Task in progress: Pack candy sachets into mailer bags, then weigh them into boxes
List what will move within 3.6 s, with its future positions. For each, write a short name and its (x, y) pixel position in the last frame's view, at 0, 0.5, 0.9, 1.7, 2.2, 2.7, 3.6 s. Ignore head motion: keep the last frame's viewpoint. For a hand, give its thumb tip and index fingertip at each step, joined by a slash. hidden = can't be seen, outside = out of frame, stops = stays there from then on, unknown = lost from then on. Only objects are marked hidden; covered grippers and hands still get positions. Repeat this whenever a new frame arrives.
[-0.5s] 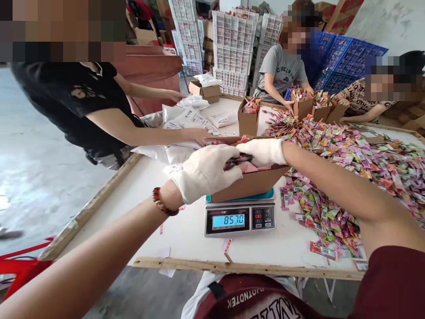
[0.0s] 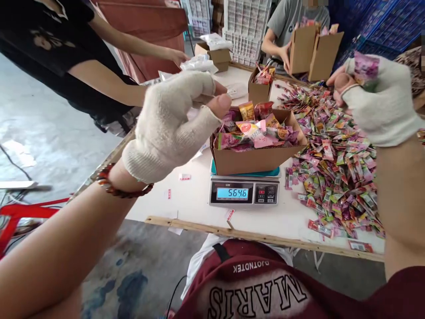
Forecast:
few pink and green candy sachets: (365, 69) (314, 100) (261, 119) (339, 70) (351, 44) (268, 89) (306, 77)
left hand: (229, 104)/(226, 107) (233, 130)/(236, 126) (229, 132)/(237, 126) (290, 79)/(275, 101) (249, 107)/(246, 119) (261, 137)/(248, 144) (261, 94)/(268, 92)
right hand: (332, 80)/(326, 92) (296, 107)/(293, 109) (262, 118)/(257, 120) (296, 72)/(275, 55) (298, 61)/(303, 72) (256, 111)/(264, 105) (288, 83)/(293, 81)

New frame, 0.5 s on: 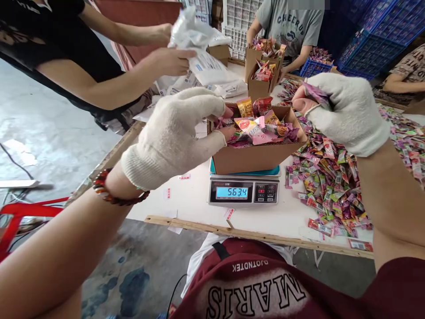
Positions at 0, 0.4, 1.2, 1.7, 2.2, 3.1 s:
few pink and green candy sachets: (317, 95) (261, 115) (347, 60) (360, 32) (269, 83) (310, 70)
left hand: (231, 127)/(235, 122) (228, 129)/(236, 123) (292, 71)/(276, 96) (247, 102)/(244, 116) (261, 135)/(247, 142) (261, 88)/(269, 86)
right hand: (298, 103)/(295, 105) (262, 114)/(257, 117) (300, 63)/(276, 45) (301, 52)/(306, 64) (257, 107)/(264, 100) (290, 76)/(296, 74)

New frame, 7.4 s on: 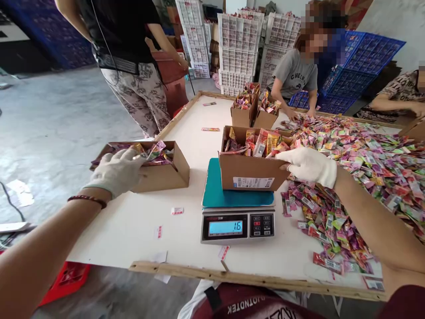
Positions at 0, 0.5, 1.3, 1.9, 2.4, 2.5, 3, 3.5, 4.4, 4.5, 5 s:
handful of candy sachets: hidden hidden (313, 187) (370, 159) (244, 155) (247, 154) hidden hidden hidden hidden hidden
handful of green candy sachets: hidden hidden hidden hidden hidden hidden hidden hidden (297, 199) (297, 201) (345, 132)
left hand: (145, 171)/(145, 166) (194, 147)/(193, 133) (255, 146)/(252, 131) (247, 137)/(248, 128) (254, 157)/(253, 127) (252, 155)/(253, 144) (255, 131)/(250, 148) (246, 141)/(236, 158) (270, 153)/(263, 147) (269, 154)/(262, 148) unknown
right hand: (281, 168)/(270, 165) (301, 201)/(320, 180) (303, 198)/(313, 187) (361, 141)/(353, 145) (244, 165)/(239, 167) (247, 165)/(242, 168) (319, 176)/(327, 157) (314, 216)/(317, 208) (294, 211)/(300, 199) (295, 212)/(300, 201) (321, 150)/(313, 136)

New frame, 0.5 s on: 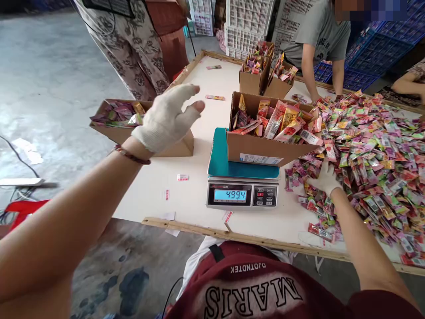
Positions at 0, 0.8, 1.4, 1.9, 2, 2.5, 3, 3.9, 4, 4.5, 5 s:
handful of candy sachets: hidden (316, 167) (392, 138) (252, 124) (255, 124) hidden hidden hidden hidden hidden hidden
handful of green candy sachets: hidden hidden hidden hidden hidden hidden hidden (299, 176) (299, 177) (391, 92) (267, 116)
left hand: (201, 105)/(198, 90) (274, 106)/(268, 90) (265, 95)/(263, 88) (268, 122)/(270, 86) (265, 120)/(267, 109) (278, 85)/(265, 110) (268, 93)/(251, 118) (284, 121)/(275, 115) (283, 123)/(275, 116) unknown
right hand: (303, 178)/(325, 160) (305, 175)/(316, 167) (390, 116)/(377, 121) (252, 135)/(246, 137) (255, 136)/(249, 138) (330, 153)/(342, 133) (313, 192)/(316, 186) (294, 187)/(302, 177) (295, 187)/(301, 178) (346, 120)/(339, 104) (275, 134)/(261, 112)

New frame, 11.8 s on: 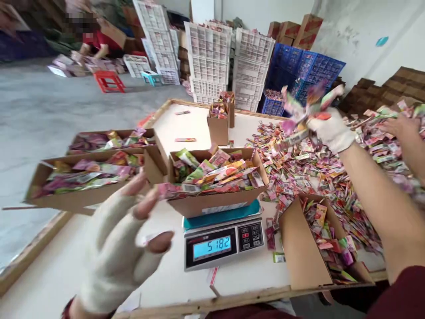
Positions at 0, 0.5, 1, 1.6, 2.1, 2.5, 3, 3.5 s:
handful of mixed candy sachets: (258, 171) (226, 173) (225, 178) hidden hidden hidden hidden hidden
left hand: (166, 226)/(152, 193) (213, 188)/(216, 168) unknown

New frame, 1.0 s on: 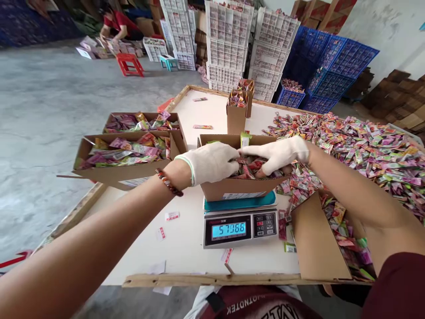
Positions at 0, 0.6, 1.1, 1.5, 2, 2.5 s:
green candy sachet: (245, 140) (245, 140) (255, 140) hidden hidden hidden
right hand: (260, 175)/(241, 161) (283, 168)/(268, 147) (275, 162)/(251, 156) (281, 144)/(266, 146) (325, 136)/(316, 123) (273, 156)/(268, 153)

